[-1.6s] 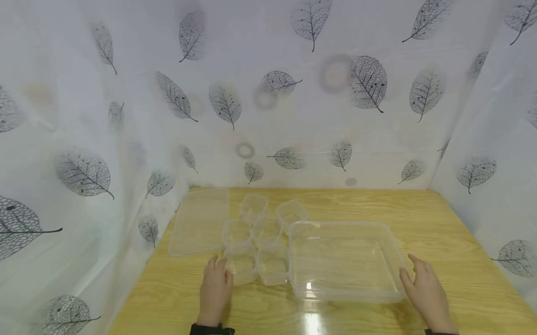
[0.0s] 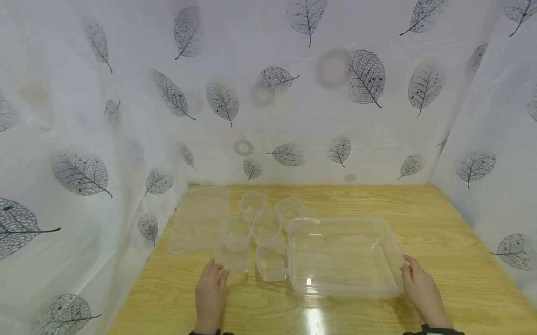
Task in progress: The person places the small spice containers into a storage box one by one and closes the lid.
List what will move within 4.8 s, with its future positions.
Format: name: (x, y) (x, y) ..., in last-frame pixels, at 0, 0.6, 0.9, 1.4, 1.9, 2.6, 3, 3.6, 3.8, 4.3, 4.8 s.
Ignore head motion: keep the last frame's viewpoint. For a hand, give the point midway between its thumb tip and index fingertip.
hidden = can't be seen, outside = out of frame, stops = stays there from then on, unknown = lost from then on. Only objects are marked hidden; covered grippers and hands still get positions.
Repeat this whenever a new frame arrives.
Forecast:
small clear plastic spice container: (232, 255) (267, 235) (303, 241) (317, 259) (318, 266) (322, 267) (330, 264) (338, 255) (341, 250) (356, 242) (367, 239)
left hand: (225, 270) (260, 252) (293, 258) (312, 273) (312, 278) (313, 282) (319, 275) (329, 261) (335, 258) (350, 251) (359, 251)

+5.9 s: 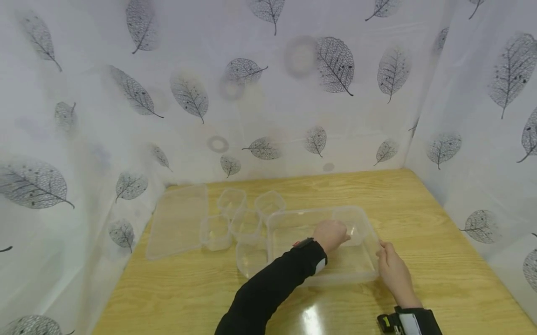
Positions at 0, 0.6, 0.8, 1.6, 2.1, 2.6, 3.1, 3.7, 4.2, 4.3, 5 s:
small clear plastic spice container: (251, 256) (251, 256) (251, 256) (251, 256) (250, 262) (249, 264) (249, 263) (241, 238) (266, 234) (273, 235) (294, 249)
left hand: (345, 239) (313, 227) (282, 225) (256, 256) (254, 259) (254, 259) (251, 258) (243, 239) (272, 233) (280, 234) (298, 250)

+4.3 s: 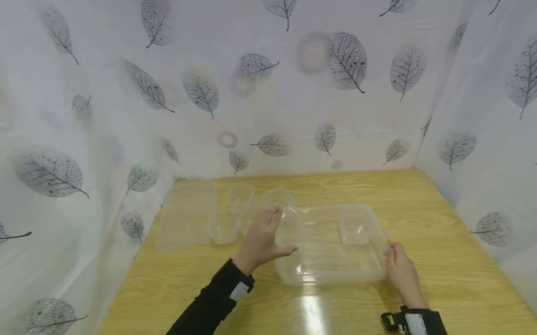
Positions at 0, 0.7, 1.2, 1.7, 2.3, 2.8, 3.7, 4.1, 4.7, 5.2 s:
small clear plastic spice container: (286, 229) (303, 245) (305, 251) (304, 252) (311, 244) (317, 236) (327, 229) stops
left hand: (288, 230) (305, 247) (308, 251) (305, 251) (312, 243) (315, 242) (323, 234) stops

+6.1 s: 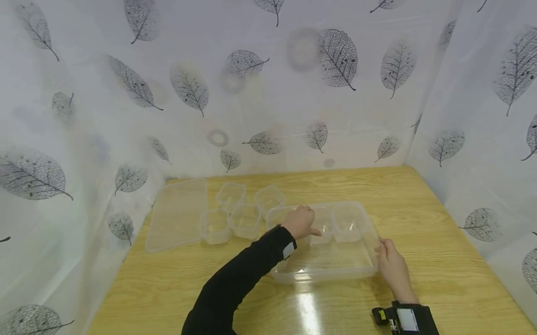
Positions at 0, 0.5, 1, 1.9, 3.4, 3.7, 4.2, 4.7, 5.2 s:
small clear plastic spice container: (245, 221) (245, 221) (245, 221) (249, 233) (272, 220) (284, 233) (285, 247) stops
left hand: (316, 228) (293, 201) (252, 215) (248, 227) (269, 219) (284, 233) (287, 244) stops

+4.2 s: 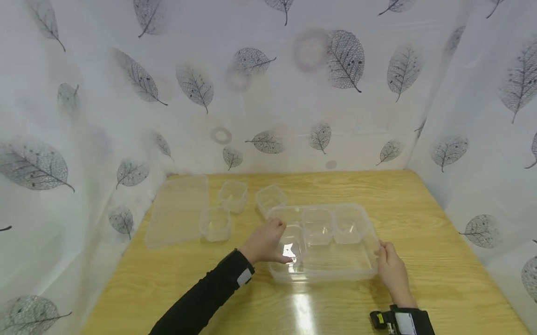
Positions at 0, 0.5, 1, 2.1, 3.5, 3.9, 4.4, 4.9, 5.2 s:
small clear plastic spice container: (288, 247) (287, 248) (288, 246) (288, 228) stops
left hand: (288, 244) (286, 243) (286, 243) (287, 227) (251, 211) (225, 213) (218, 219) stops

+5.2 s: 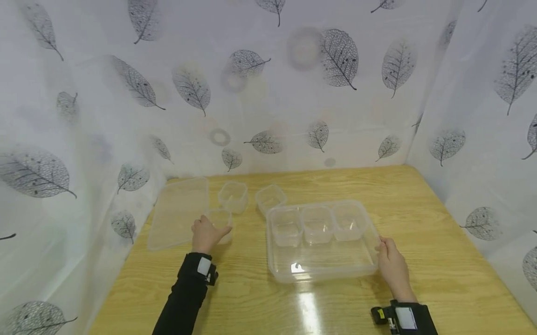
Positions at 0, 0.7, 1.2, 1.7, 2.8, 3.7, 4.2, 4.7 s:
small clear plastic spice container: (220, 228) (228, 225) (254, 208) (287, 237) (292, 254) stops
left hand: (217, 223) (226, 218) (251, 211) (291, 242) (295, 256) (297, 256) (292, 256) (282, 267)

